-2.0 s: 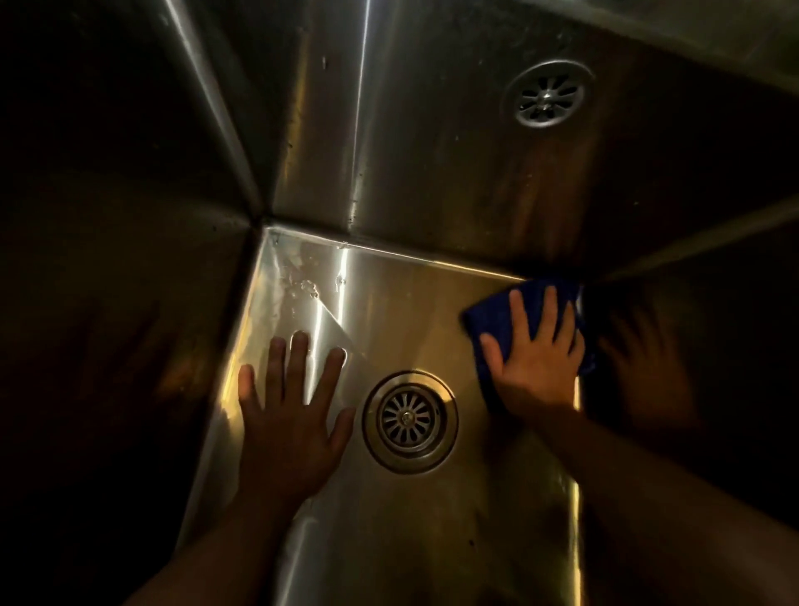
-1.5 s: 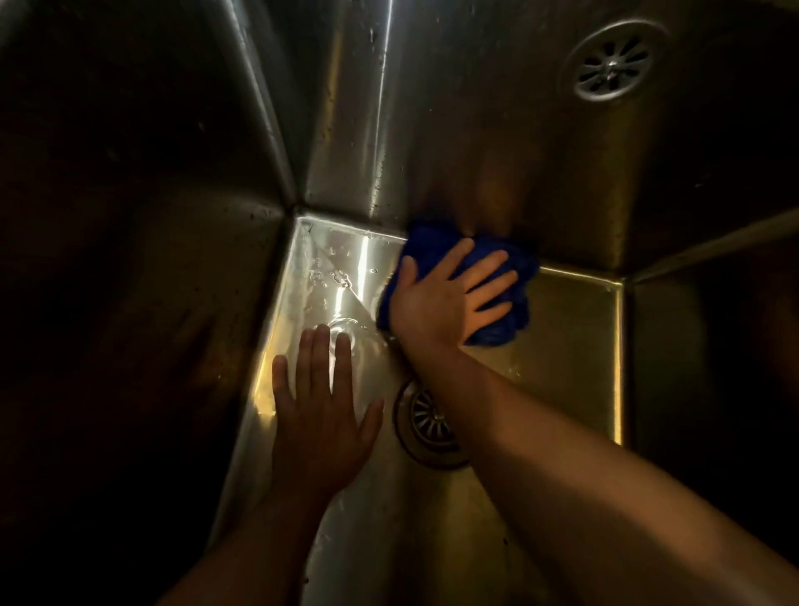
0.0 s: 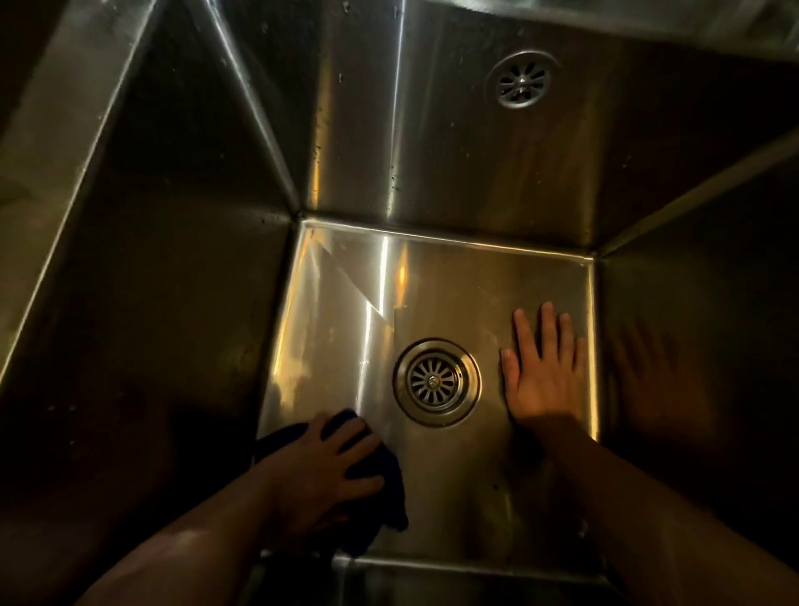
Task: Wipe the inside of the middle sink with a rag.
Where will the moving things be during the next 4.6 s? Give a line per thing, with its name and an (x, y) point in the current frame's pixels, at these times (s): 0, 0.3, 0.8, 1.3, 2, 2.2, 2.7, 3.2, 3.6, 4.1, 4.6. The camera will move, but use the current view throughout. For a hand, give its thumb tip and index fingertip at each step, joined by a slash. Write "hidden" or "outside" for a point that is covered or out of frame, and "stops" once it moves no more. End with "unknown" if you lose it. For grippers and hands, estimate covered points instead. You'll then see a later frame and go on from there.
dark blue rag: (335, 485) (342, 511) (518, 490) (488, 306) (343, 374) (348, 399) (348, 403) (395, 385) (424, 336) (452, 279) (549, 415)
left hand: (355, 506)/(386, 469) (346, 534)/(389, 520) (555, 508)/(556, 489) (511, 318)/(522, 279) (373, 390)/(363, 356) (378, 422)/(376, 380) (380, 426)/(379, 385) (429, 403)/(429, 369) (456, 331)/(451, 306) (360, 321)/(347, 284) (359, 325)/(348, 283)
right hand: (509, 349)/(524, 314) (513, 348)/(533, 316) (576, 330)/(594, 312) (573, 336)/(599, 308) (516, 407)/(527, 376) (509, 413)/(523, 376) (509, 412)/(524, 373) (511, 409)/(521, 375) (506, 362)/(528, 334) (396, 297)/(403, 252) (506, 450)/(512, 392)

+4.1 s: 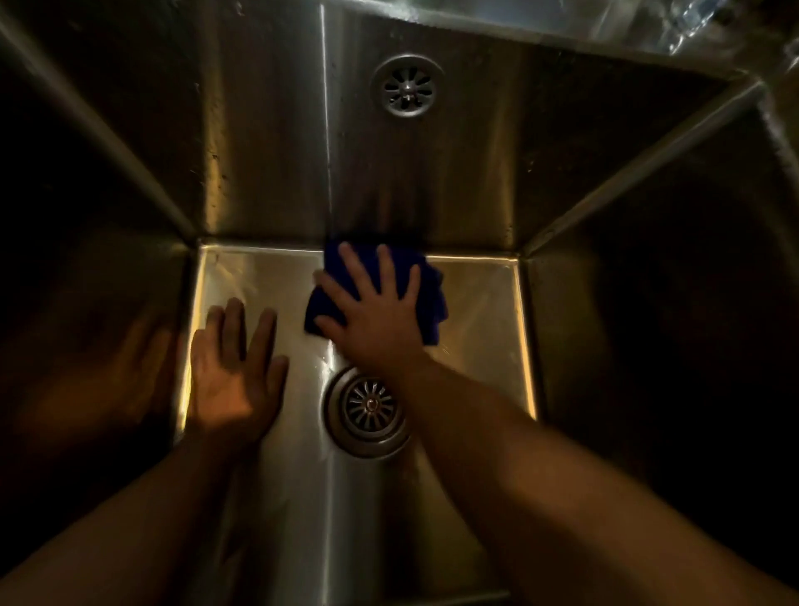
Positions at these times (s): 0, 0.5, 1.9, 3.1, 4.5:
dark blue rag: (378, 295) (489, 426) (243, 512) (360, 302) (238, 487)
left hand: (279, 353)/(262, 313) (280, 357)/(264, 312) (289, 502)/(206, 480) (406, 302)/(369, 256) (275, 519)/(273, 437)
right hand: (320, 321)/(323, 271) (451, 469)/(451, 407) (458, 430)/(463, 395) (457, 429)/(467, 385) (443, 432)/(449, 388)

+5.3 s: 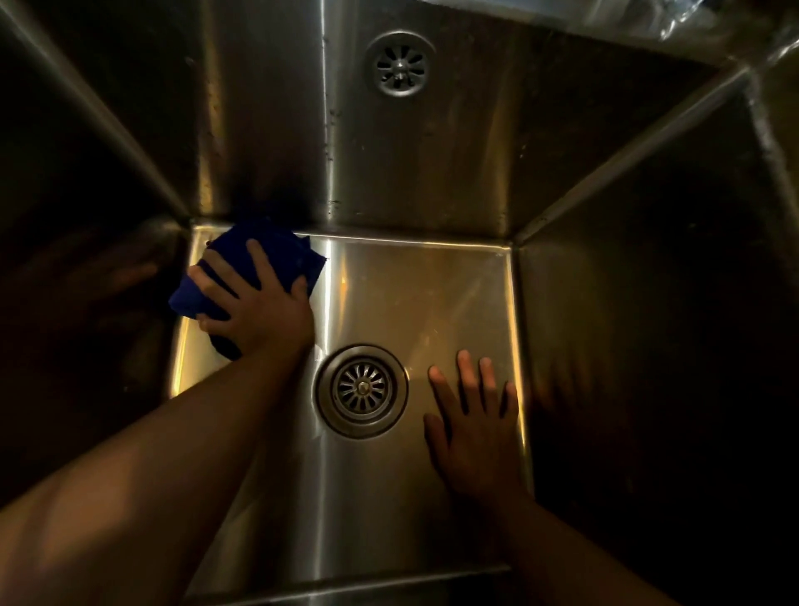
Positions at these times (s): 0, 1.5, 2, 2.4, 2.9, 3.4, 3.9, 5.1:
dark blue rag: (250, 281) (429, 512) (386, 374) (363, 383) (347, 400) (287, 396) (220, 396) (259, 251)
left hand: (301, 281)/(251, 246) (259, 376)/(233, 331) (258, 375)/(234, 331) (260, 376)/(235, 331) (260, 376)/(236, 331) (253, 343)/(289, 356) (219, 377)/(186, 329) (278, 274)/(274, 236)
right hand: (431, 412)/(438, 368) (446, 593)/(404, 525) (370, 418)/(356, 394) (331, 422)/(340, 369) (340, 387)/(353, 363) (281, 386)/(308, 338) (321, 412)/(332, 384) (435, 414)/(453, 366)

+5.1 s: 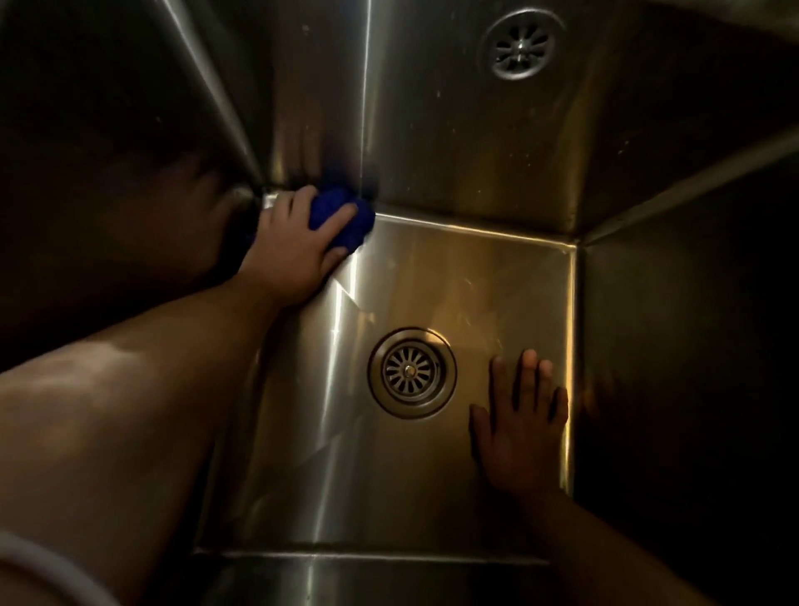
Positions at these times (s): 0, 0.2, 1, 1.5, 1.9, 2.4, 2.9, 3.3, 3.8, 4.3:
dark blue rag: (327, 225) (320, 282) (289, 534) (410, 535) (458, 534) (460, 533) (484, 402) (372, 337) (420, 373) (450, 372)
left hand: (344, 250)/(340, 211) (335, 309)/(333, 263) (276, 535)/(336, 528) (416, 532)/(456, 537) (467, 562)/(505, 560) (471, 554)/(505, 555) (522, 422)/(536, 395) (392, 368)/(403, 302) (428, 386)/(438, 337) (453, 350)/(435, 305)
right hand: (479, 404)/(502, 360) (480, 402)/(502, 361) (536, 397)/(544, 360) (488, 403)/(500, 363) (463, 391)/(473, 349) (462, 391)/(473, 348) (543, 319)/(557, 285) (542, 367)/(552, 335) (525, 384)/(516, 378) (532, 338)/(525, 348)

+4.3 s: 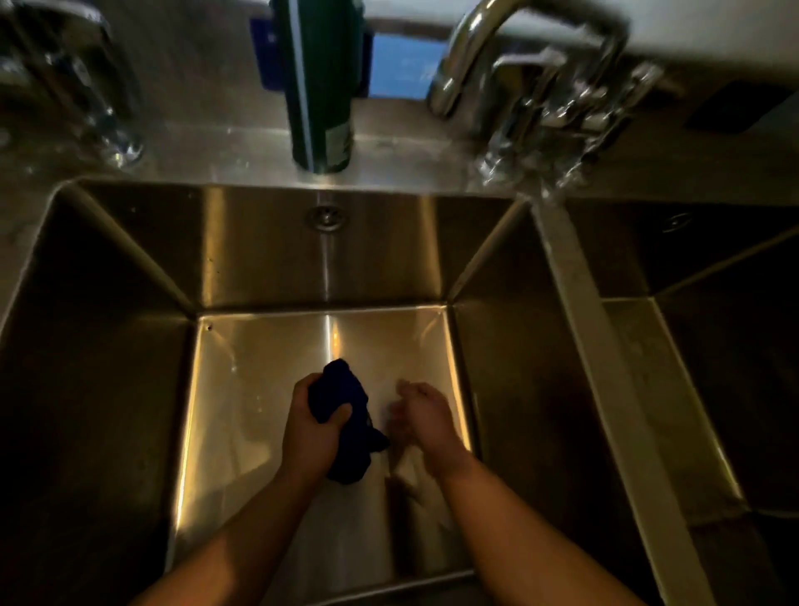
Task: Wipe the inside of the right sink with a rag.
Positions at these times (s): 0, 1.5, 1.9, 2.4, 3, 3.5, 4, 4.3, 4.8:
dark blue rag: (346, 421) outside outside (692, 426) (683, 460) (675, 452) (626, 312) (627, 313) (672, 482)
left hand: (345, 404)/(327, 374) outside outside (680, 400)/(653, 365) (578, 407)/(550, 371) (568, 411)/(536, 381) stops
right hand: (397, 382)/(392, 390) outside outside (718, 448)/(694, 403) (668, 485)/(651, 434) (663, 488)/(638, 441) (618, 327)/(616, 303) (618, 323)/(617, 300) (684, 516)/(648, 484)

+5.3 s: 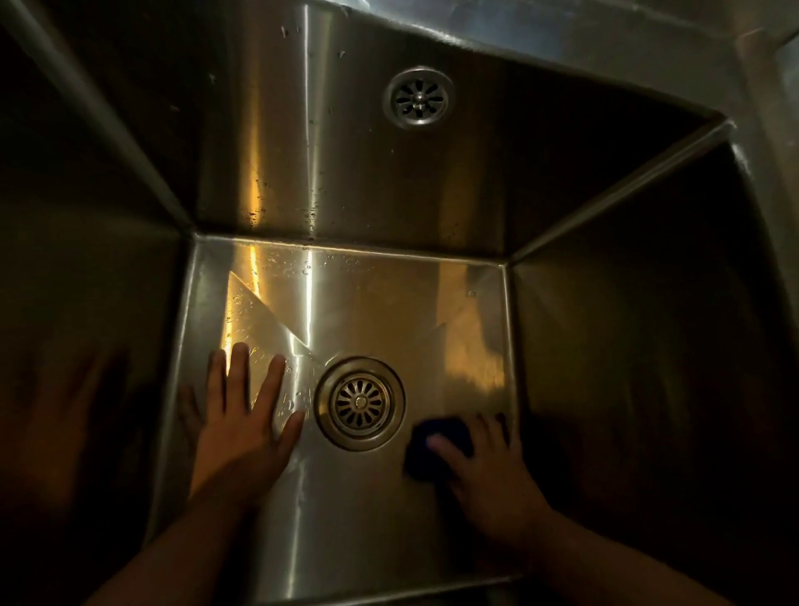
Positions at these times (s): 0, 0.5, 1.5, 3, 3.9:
dark blue rag: (447, 450) (472, 275) (209, 259) (254, 563) (252, 259)
left hand: (298, 411)/(277, 361) (297, 413)/(277, 361) (130, 254)/(101, 245) outside/(297, 591) (255, 295)/(270, 264)
right hand: (453, 502)/(439, 446) (451, 276)/(476, 250) (180, 274)/(215, 234) (412, 395)/(438, 353) (417, 391)/(440, 347)

